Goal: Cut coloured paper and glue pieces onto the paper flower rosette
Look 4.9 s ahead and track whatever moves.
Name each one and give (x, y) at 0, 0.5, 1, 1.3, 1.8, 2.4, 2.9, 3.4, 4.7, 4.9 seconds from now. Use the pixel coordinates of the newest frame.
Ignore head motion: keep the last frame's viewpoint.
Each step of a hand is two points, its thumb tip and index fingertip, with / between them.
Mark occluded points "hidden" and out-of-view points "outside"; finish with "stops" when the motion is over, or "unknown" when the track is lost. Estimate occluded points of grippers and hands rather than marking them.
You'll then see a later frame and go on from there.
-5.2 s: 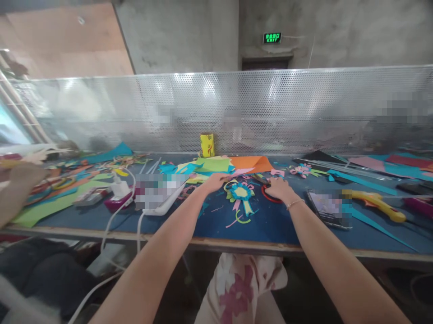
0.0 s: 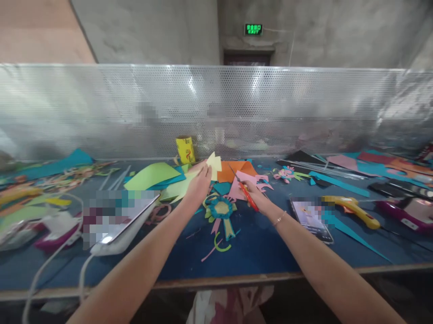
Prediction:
red and yellow scissors: (246, 192) (238, 194) (236, 195) (237, 195) (237, 196) (239, 197) (239, 197) (238, 197) (249, 195) (250, 195)
pale yellow paper sheet: (200, 175) (192, 185) (196, 187) (196, 188) (197, 187) (197, 188) (197, 188) (197, 187) (208, 181) (208, 181)
left hand: (206, 180)/(211, 166) (210, 185)/(217, 168) (217, 189)/(224, 175) (219, 189)/(228, 176) (220, 190)/(228, 179) (221, 192)/(231, 182) (222, 192)/(231, 182) (222, 192)/(231, 182) (201, 185)/(215, 179) (199, 185)/(214, 179)
right hand: (236, 190)/(239, 187) (227, 192)/(231, 192) (227, 186)/(227, 192) (231, 185)/(231, 191) (231, 185)/(229, 193) (236, 184)/(232, 194) (233, 185)/(234, 196) (233, 184)/(234, 199) (242, 187)/(242, 200) (242, 187)/(242, 200)

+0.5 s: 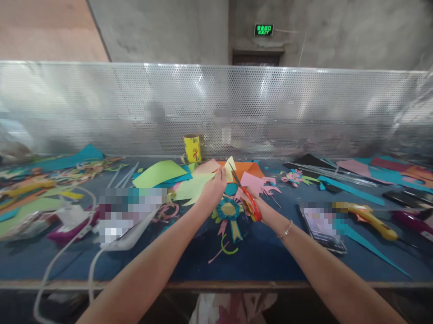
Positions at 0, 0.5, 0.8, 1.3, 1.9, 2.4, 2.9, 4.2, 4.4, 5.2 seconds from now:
red and yellow scissors: (246, 196) (245, 197) (246, 197) (246, 198) (248, 199) (247, 199) (247, 199) (259, 198) stops
pale yellow paper sheet: (200, 184) (204, 187) (204, 187) (205, 187) (205, 188) (205, 188) (205, 187) (216, 182) stops
left hand: (218, 185)/(225, 168) (225, 190)/(232, 175) (226, 190)/(236, 177) (227, 190)/(236, 180) (229, 192)/(239, 183) (230, 193)/(239, 183) (230, 193)/(239, 183) (209, 184)/(223, 179) stops
right hand: (236, 193)/(239, 194) (237, 187)/(235, 194) (239, 186)/(239, 192) (239, 187)/(237, 194) (245, 185)/(240, 195) (242, 187)/(242, 198) (241, 186)/(242, 200) (252, 189)/(251, 202) stops

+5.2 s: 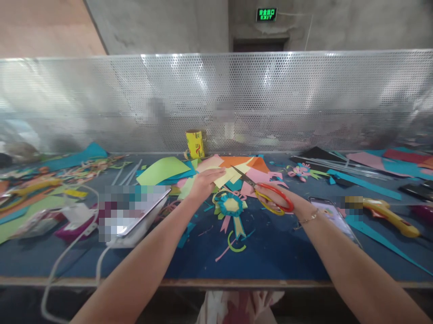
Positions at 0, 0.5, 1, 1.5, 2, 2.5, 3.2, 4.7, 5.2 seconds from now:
red and yellow scissors: (265, 193) (266, 193) (272, 182) (273, 185) (271, 185) (267, 187) (264, 190) (284, 199) (284, 199)
pale yellow paper sheet: (222, 177) (223, 176) (221, 171) (218, 179) (199, 137) (205, 154) (211, 173) stops
small yellow paper piece: hidden hidden hidden (252, 181) (253, 182) (251, 185) (245, 192) (235, 187) (242, 189)
yellow hot glue gun: (384, 214) (384, 214) (384, 214) (384, 214) (384, 214) (384, 214) (384, 214) (384, 214) (373, 207)
left hand: (212, 180)/(227, 174) (212, 177)/(227, 174) (226, 183)/(237, 174) (230, 186)/(241, 180) (180, 154)/(182, 137) unknown
right hand: (256, 187)/(261, 198) (257, 188)/(261, 199) (255, 178)/(260, 175) (252, 182)/(260, 177) (255, 184)/(260, 177) (252, 187)/(259, 178) (249, 185)/(254, 180) (295, 191)/(298, 195) (365, 210)/(374, 214)

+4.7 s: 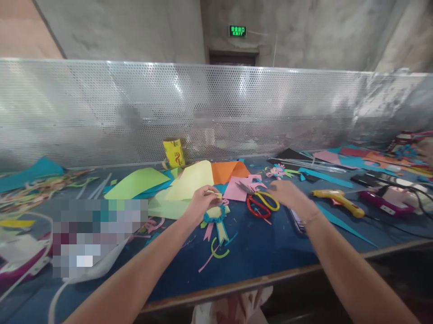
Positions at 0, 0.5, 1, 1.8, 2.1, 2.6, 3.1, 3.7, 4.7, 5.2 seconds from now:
small yellow paper piece: (216, 193) (223, 194) (222, 192) (245, 213) (245, 217) (244, 217) (244, 216) (244, 217) (241, 207) (234, 200)
yellow hot glue gun: (340, 201) (333, 197) (332, 177) (271, 201) (268, 204) (265, 206) (266, 206) (267, 206) (307, 201) (331, 198)
left hand: (221, 196)/(218, 194) (225, 197)/(223, 193) (226, 194)/(224, 192) (245, 211)/(246, 215) (245, 216)/(247, 220) (243, 218)/(247, 221) (243, 217)/(246, 221) (243, 217)/(245, 221) (240, 209)/(241, 206) (235, 201)/(230, 199)
right hand: (272, 190)/(275, 194) (328, 200)/(335, 203) (330, 186)/(335, 189) (277, 210)/(282, 204) (277, 213)/(280, 211) (274, 216)/(278, 213) (277, 215)/(278, 213) (279, 214)/(280, 214) unknown

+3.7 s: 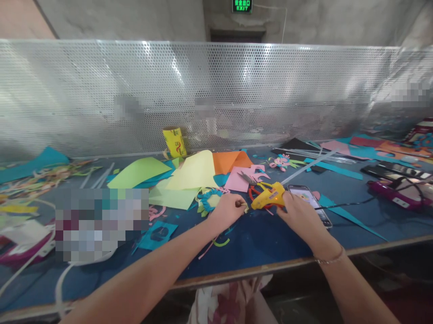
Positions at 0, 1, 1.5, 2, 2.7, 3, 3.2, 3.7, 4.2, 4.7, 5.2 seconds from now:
small yellow paper piece: (246, 207) (242, 198) (235, 190) (227, 186) (227, 185) (228, 186) (228, 186) (228, 185) (228, 184) stops
yellow hot glue gun: (269, 196) (315, 192) (341, 190) stops
left hand: (244, 207)/(247, 211) (241, 199)/(243, 196) (236, 191)/(231, 189) (228, 187)/(224, 185) (227, 187)/(227, 184) (225, 187)/(229, 185) (226, 187)/(229, 185) (229, 187)/(229, 183) (230, 186)/(228, 183) stops

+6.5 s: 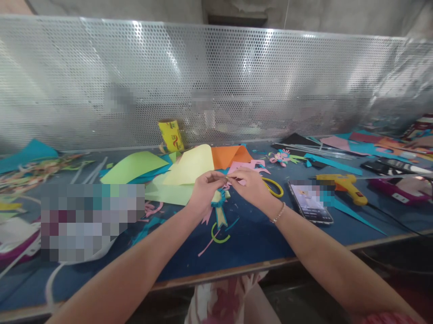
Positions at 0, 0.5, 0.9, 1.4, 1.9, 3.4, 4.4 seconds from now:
small yellow paper piece: (227, 181) (228, 182) (232, 181) (229, 184) (231, 180) (232, 173) hidden
blue paper flower rosette: (217, 198) (217, 198) (216, 196) (217, 199) (216, 185) (217, 170) (217, 170)
left hand: (228, 182)/(225, 178) (226, 184)/(229, 181) (208, 205)/(226, 189) (218, 201)/(222, 184) (217, 184)/(217, 172) (215, 171)/(215, 166) (216, 170)/(215, 166)
right hand: (230, 180)/(225, 182) (230, 182)/(227, 182) (233, 181)/(230, 180) (233, 185)/(229, 185) (231, 181)/(231, 180) (233, 178)/(233, 172) (233, 179)/(234, 171)

